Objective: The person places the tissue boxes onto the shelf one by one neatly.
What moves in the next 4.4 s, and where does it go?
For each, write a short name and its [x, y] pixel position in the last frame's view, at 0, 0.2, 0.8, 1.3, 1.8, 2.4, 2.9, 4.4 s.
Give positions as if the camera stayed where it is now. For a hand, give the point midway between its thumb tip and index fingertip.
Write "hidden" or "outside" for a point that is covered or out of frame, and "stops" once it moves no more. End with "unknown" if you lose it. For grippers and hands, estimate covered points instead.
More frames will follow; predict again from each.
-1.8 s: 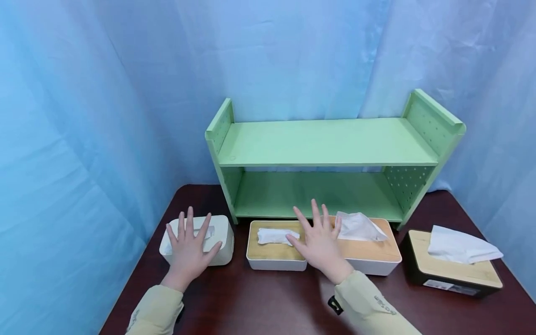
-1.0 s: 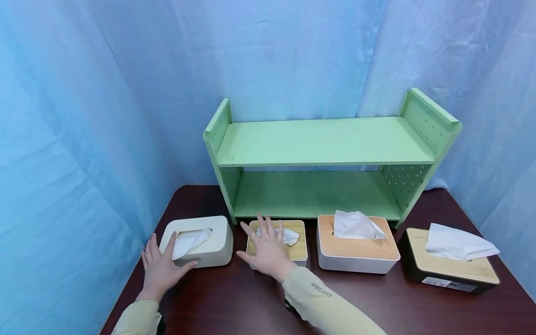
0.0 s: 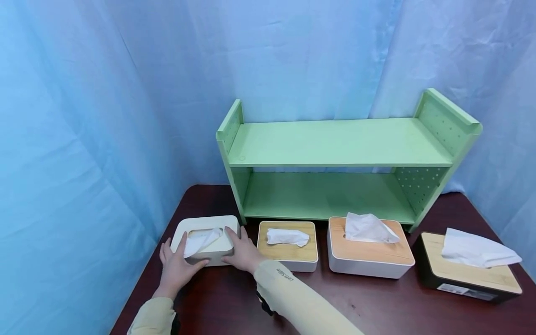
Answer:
all-white tissue box: [206, 241] [206, 241] [206, 241] [200, 232] [196, 225] [209, 224] [242, 223] [298, 158]
left hand: [202, 245] [201, 245] [199, 245] [193, 239] [189, 235] [201, 236] [230, 231] [273, 168]
right hand: [228, 240] [228, 241] [228, 242] [224, 236] [219, 229] [235, 229] [266, 228] [322, 166]

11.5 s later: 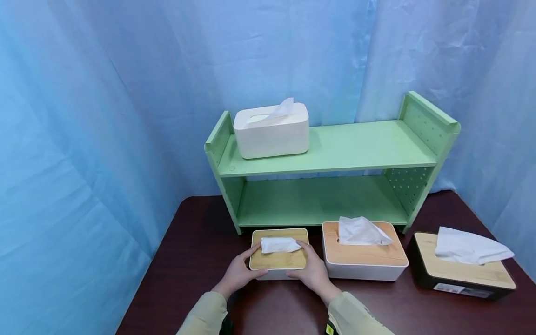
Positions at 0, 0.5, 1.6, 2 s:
white tissue box with yellowish bamboo lid: [280, 253] [276, 249] [295, 224] [317, 203]
left hand: [269, 255] [265, 250] [277, 229] [294, 206]
right hand: [295, 256] [292, 251] [315, 223] [340, 202]

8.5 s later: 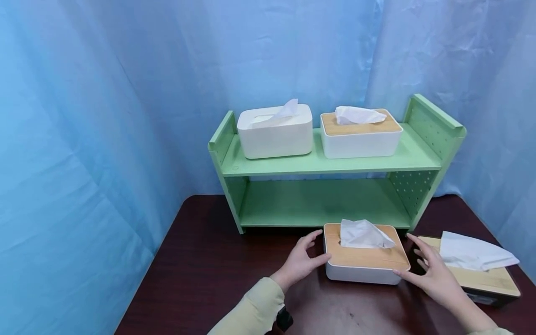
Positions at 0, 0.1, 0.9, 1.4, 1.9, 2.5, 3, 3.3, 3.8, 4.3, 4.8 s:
white tissue box with orange wood lid: [365, 252] [366, 252] [366, 252] [366, 252] [360, 249] [336, 245] [313, 241] [298, 235] [283, 229] [279, 225] [280, 216]
left hand: [330, 241] [336, 246] [344, 252] [344, 252] [338, 249] [315, 246] [292, 242] [278, 238] [265, 234] [261, 229] [260, 218]
right hand: [403, 248] [401, 250] [394, 255] [393, 254] [388, 251] [364, 246] [340, 243] [325, 237] [311, 230] [308, 225] [308, 213]

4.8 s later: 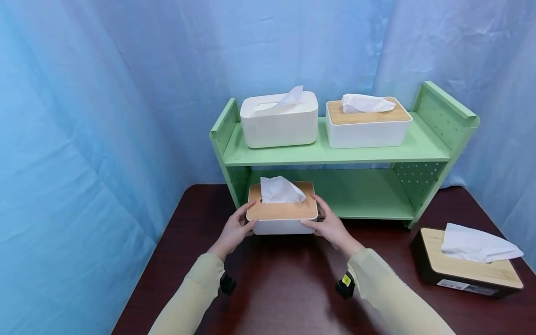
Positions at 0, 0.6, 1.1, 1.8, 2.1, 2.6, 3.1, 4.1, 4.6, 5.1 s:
white tissue box with orange wood lid: [282, 207] [282, 200] [282, 199] [281, 199] [282, 197] [280, 188] stops
left hand: [262, 209] [262, 199] [260, 199] [269, 229] [269, 225] [268, 213] [270, 212] [305, 234] [320, 239] unknown
right hand: [311, 205] [310, 197] [312, 197] [310, 231] [311, 227] [308, 214] [307, 214] [368, 234] [471, 247] [490, 259]

